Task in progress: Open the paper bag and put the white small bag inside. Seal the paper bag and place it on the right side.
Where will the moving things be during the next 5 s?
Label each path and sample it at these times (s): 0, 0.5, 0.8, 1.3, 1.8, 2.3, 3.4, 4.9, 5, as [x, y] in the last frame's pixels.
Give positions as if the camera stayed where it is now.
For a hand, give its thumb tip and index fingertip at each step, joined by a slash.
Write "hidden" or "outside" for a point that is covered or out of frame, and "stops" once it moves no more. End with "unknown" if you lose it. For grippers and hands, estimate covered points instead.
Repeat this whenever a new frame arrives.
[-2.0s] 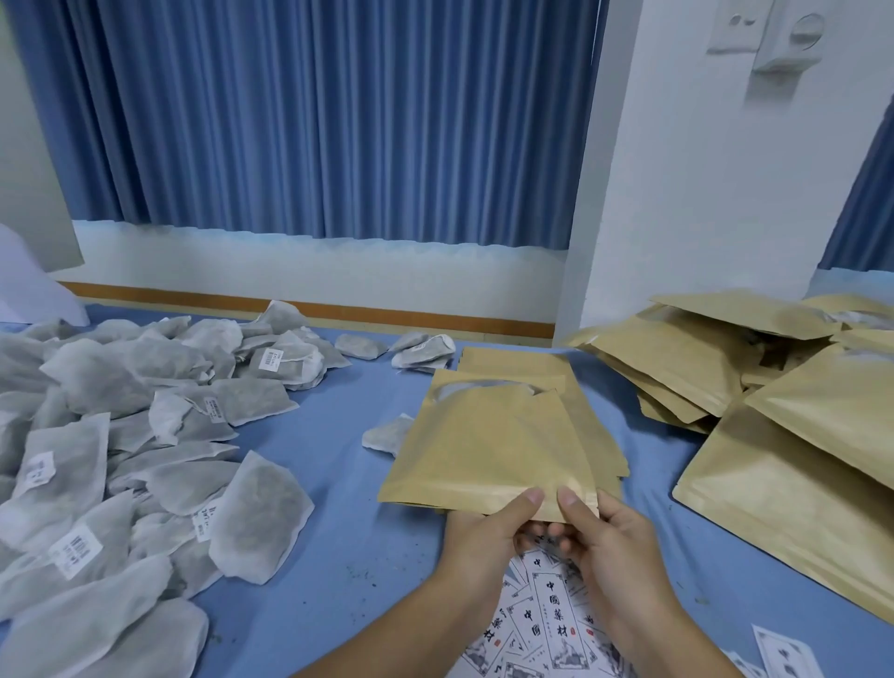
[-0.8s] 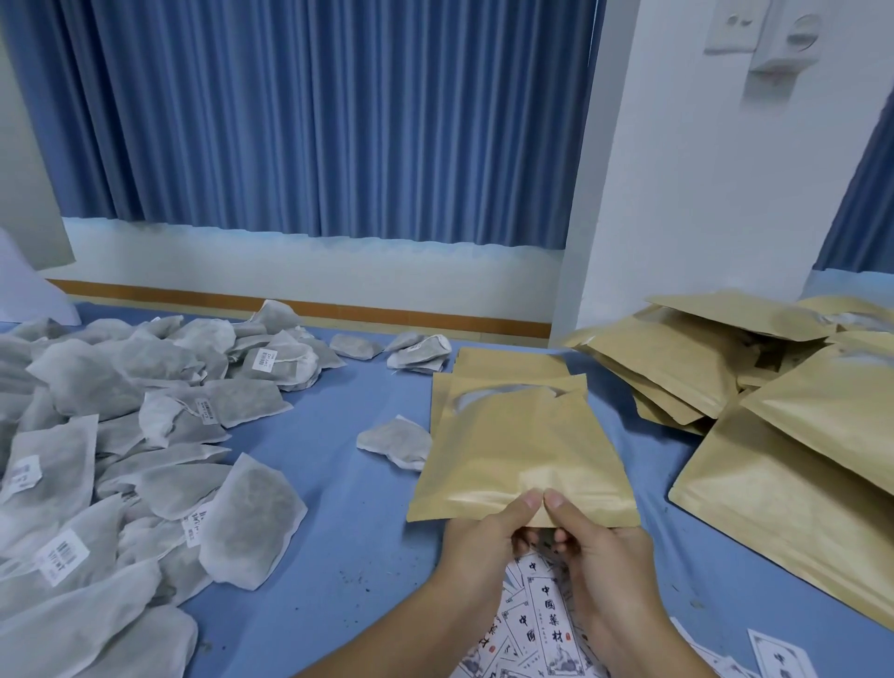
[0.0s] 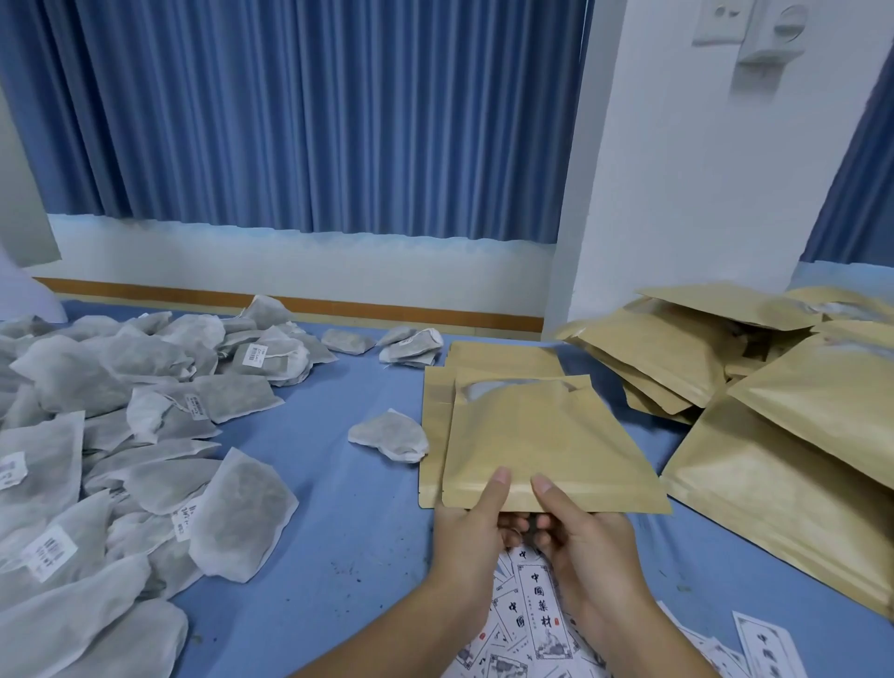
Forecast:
kraft paper pouch: [542, 443] [544, 442] [539, 441] [618, 369] [758, 327] stops
kraft paper pouch: [436, 426] [436, 426] [436, 426] [436, 426] [436, 426] [563, 410] [508, 428] [482, 431] [479, 432]
left hand: [506, 475]/[513, 481] [458, 460]/[504, 491] [476, 469]/[488, 461] [564, 408]/[572, 390] [636, 393]/[638, 377] [514, 505]/[502, 443] [489, 480]/[466, 472] [490, 472]/[485, 490] [497, 466]/[485, 488]
right hand: [531, 485]/[534, 488] [571, 460]/[553, 476] [587, 468]/[568, 466] [654, 429]/[644, 420] [671, 381]/[674, 374] [521, 460]/[516, 427] [505, 481]/[504, 466] [507, 473]/[502, 508] [503, 482]/[489, 491]

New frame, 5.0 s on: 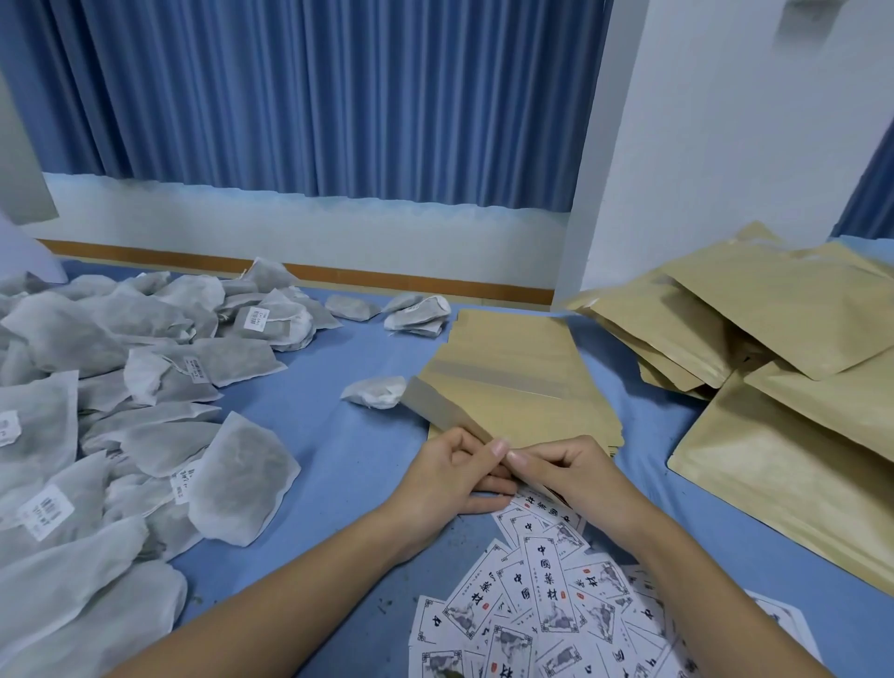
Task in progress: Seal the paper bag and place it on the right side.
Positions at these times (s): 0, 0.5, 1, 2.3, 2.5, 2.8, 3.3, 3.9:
kraft paper pouch: [503, 398] [504, 398] [505, 397] [482, 367] [493, 360] [492, 389] [503, 380] [498, 381]
printed white label card: [548, 584] [548, 584] [548, 584] [548, 584] [548, 584] [548, 584] [541, 565] [494, 451]
left hand: [505, 437]/[492, 460] [495, 444]/[496, 458] [473, 459]/[480, 483] [503, 396]/[488, 372] [529, 384]/[525, 374] [548, 455]/[551, 433] [568, 608]/[550, 525] [500, 443]/[493, 458]
right hand: [512, 454]/[496, 462] [511, 449]/[498, 463] [500, 465]/[501, 491] [565, 428]/[538, 356] [578, 434]/[560, 346] [580, 435]/[556, 376] [580, 445]/[553, 392] [571, 450]/[544, 396]

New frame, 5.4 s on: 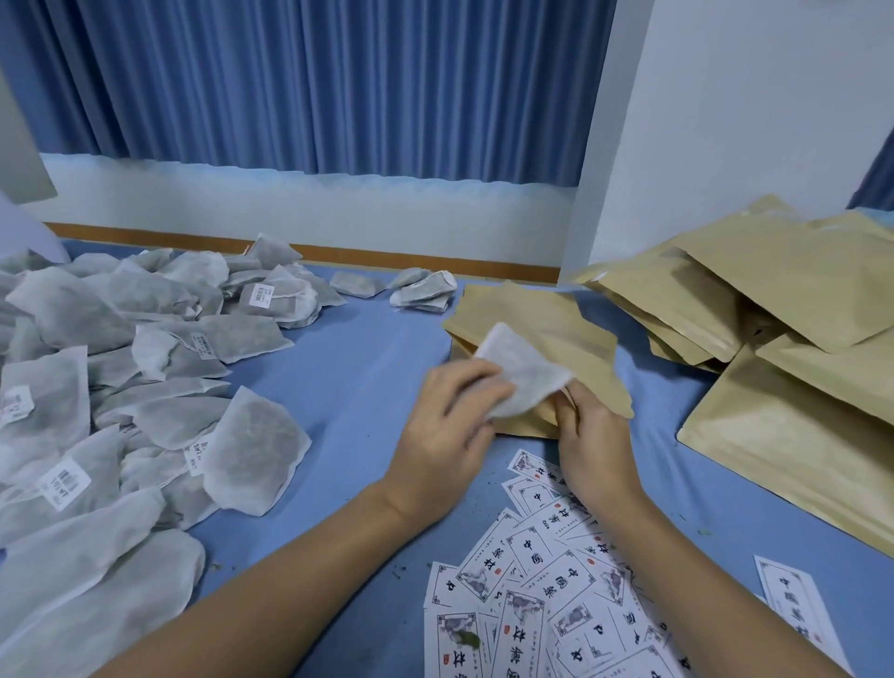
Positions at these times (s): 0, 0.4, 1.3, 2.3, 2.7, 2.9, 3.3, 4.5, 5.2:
kraft paper pouch: [538, 338] [526, 334] [481, 357] [432, 348] [426, 341] [434, 338] [421, 362] [451, 346] [421, 352]
white herb sachet: [520, 370] [529, 403] hidden hidden hidden hidden hidden hidden hidden
white herb sachet: [254, 453] [254, 453] [254, 453] [399, 410] [398, 397] hidden hidden hidden hidden
white herb sachet: hidden hidden hidden hidden hidden hidden hidden [389, 385] [413, 377]
left hand: [470, 403]/[499, 375] [502, 445]/[522, 431] [467, 410]/[449, 429] [411, 434]/[405, 398] [411, 407]/[432, 398] [446, 390]/[458, 373] [453, 380]/[463, 386] [389, 400]/[392, 367] [432, 407]/[453, 375]
right hand: [567, 401]/[551, 378] [572, 389]/[559, 362] [519, 399]/[510, 372] [476, 382]/[462, 360] [470, 382]/[454, 358] [479, 377]/[467, 350] [460, 390]/[450, 364] [483, 378]/[472, 361] [473, 380]/[457, 363]

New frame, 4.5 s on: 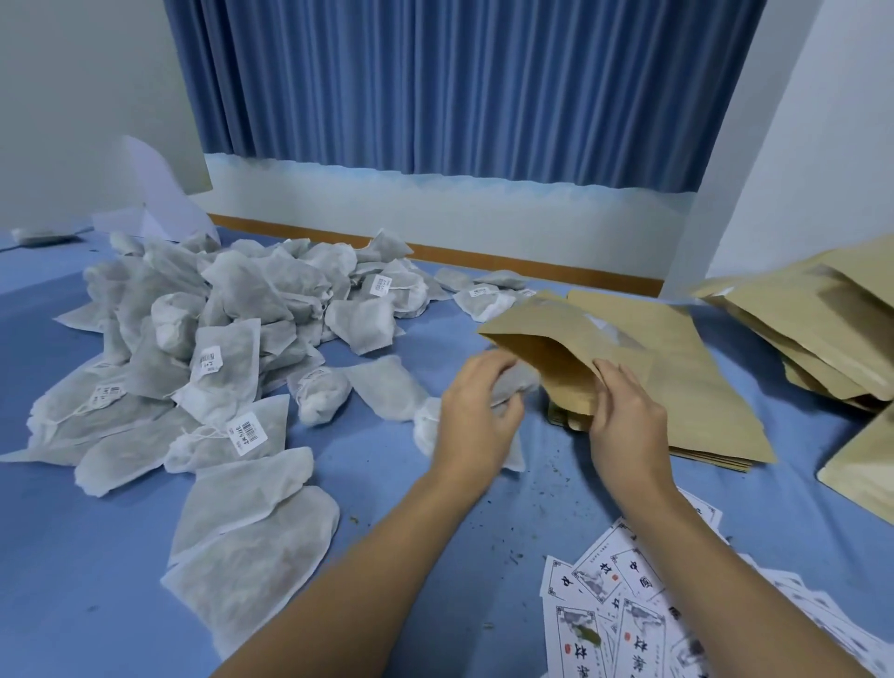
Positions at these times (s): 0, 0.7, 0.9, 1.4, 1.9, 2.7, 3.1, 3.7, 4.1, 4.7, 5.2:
kraft paper pouch: [570, 350] [542, 352] [546, 350] [568, 356] [565, 348] [585, 343] [575, 347] [569, 353] [573, 346] [555, 346] [616, 342]
white herb sachet: [513, 380] [536, 376] [542, 375] [558, 371] [558, 371] hidden hidden hidden hidden hidden hidden
white herb sachet: [436, 426] [436, 426] [436, 426] [527, 434] [580, 419] hidden hidden hidden hidden hidden hidden
white herb sachet: [388, 387] [388, 387] [388, 387] [388, 387] [388, 387] [388, 387] [388, 387] [422, 383] [592, 393] [596, 367] [600, 348]
white herb sachet: [366, 324] [366, 324] [366, 324] [366, 324] [366, 324] [366, 324] [366, 324] [414, 351] stops
left hand: [510, 395]/[516, 364] [545, 407]/[567, 379] [560, 368]/[562, 352] [550, 471]/[550, 424] [522, 422]/[537, 408] [532, 367]/[539, 363] [563, 387]/[568, 369] [434, 397]/[445, 369] [580, 420]/[589, 379] [545, 353]/[541, 364] [634, 418]/[622, 434]
right hand: [602, 385]/[590, 367] [593, 386]/[577, 367] [596, 386]/[588, 364] [610, 387]/[598, 370] [608, 385]/[594, 369] [611, 386]/[595, 363] [609, 385]/[599, 370] [617, 385]/[603, 377] [629, 382]/[609, 362] [587, 374]/[568, 350] [675, 339]/[665, 358]

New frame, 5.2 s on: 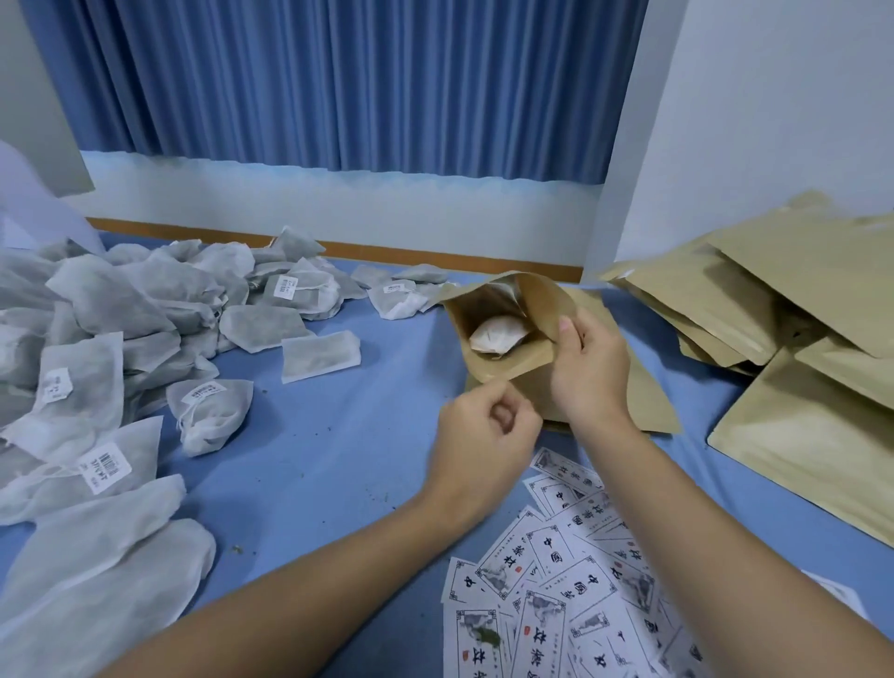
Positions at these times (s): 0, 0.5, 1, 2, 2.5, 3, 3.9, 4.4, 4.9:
kraft paper pouch: [514, 328] [496, 352] [528, 364] [526, 371] [534, 377] [555, 377] [566, 379] [569, 375] [755, 273]
left hand: [530, 403]/[521, 421] [466, 359]/[496, 365] [529, 383]/[539, 394] [557, 416]/[555, 426] [559, 421]/[558, 431] [538, 404]/[553, 426] [492, 400]/[527, 445] [530, 432]/[540, 415] [672, 330]/[685, 319]
right hand: [570, 322]/[558, 341] [542, 399]/[535, 370] [596, 392]/[573, 396] [583, 405]/[576, 415] [577, 407]/[589, 438] [572, 403]/[581, 429] [616, 405]/[581, 422] [600, 415]/[589, 407] [750, 355]/[732, 356]

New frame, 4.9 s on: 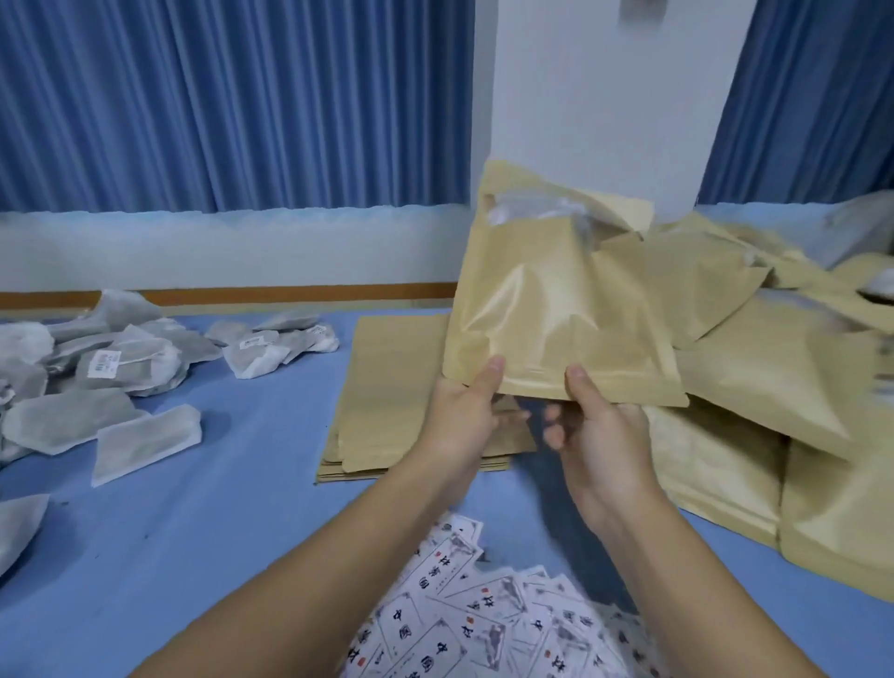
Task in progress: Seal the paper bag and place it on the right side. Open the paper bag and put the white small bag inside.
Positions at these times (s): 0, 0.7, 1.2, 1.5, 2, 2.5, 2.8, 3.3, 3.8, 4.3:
kraft paper pouch: [559, 294] [637, 225] stops
kraft paper pouch: [398, 384] [398, 384] [399, 389] [391, 389] [361, 419] [358, 433] [360, 432] [372, 421] [350, 413] [334, 412]
left hand: [499, 358]/[510, 345] [456, 378]/[477, 352] [388, 450]/[374, 446] [353, 427]/[347, 444] [365, 450]/[383, 462] [358, 453]/[381, 469] [367, 463]/[380, 465] [372, 498]/[379, 478] [347, 456]/[358, 508] [319, 466]/[338, 498]
right hand: [569, 371]/[556, 373] [475, 358]/[467, 339] [385, 440]/[390, 439] [408, 439]/[408, 442] [367, 475]/[351, 469] [357, 510]/[353, 467] [374, 491]/[359, 467] [379, 489]/[382, 491] [406, 441]/[405, 446] [367, 456]/[350, 449]

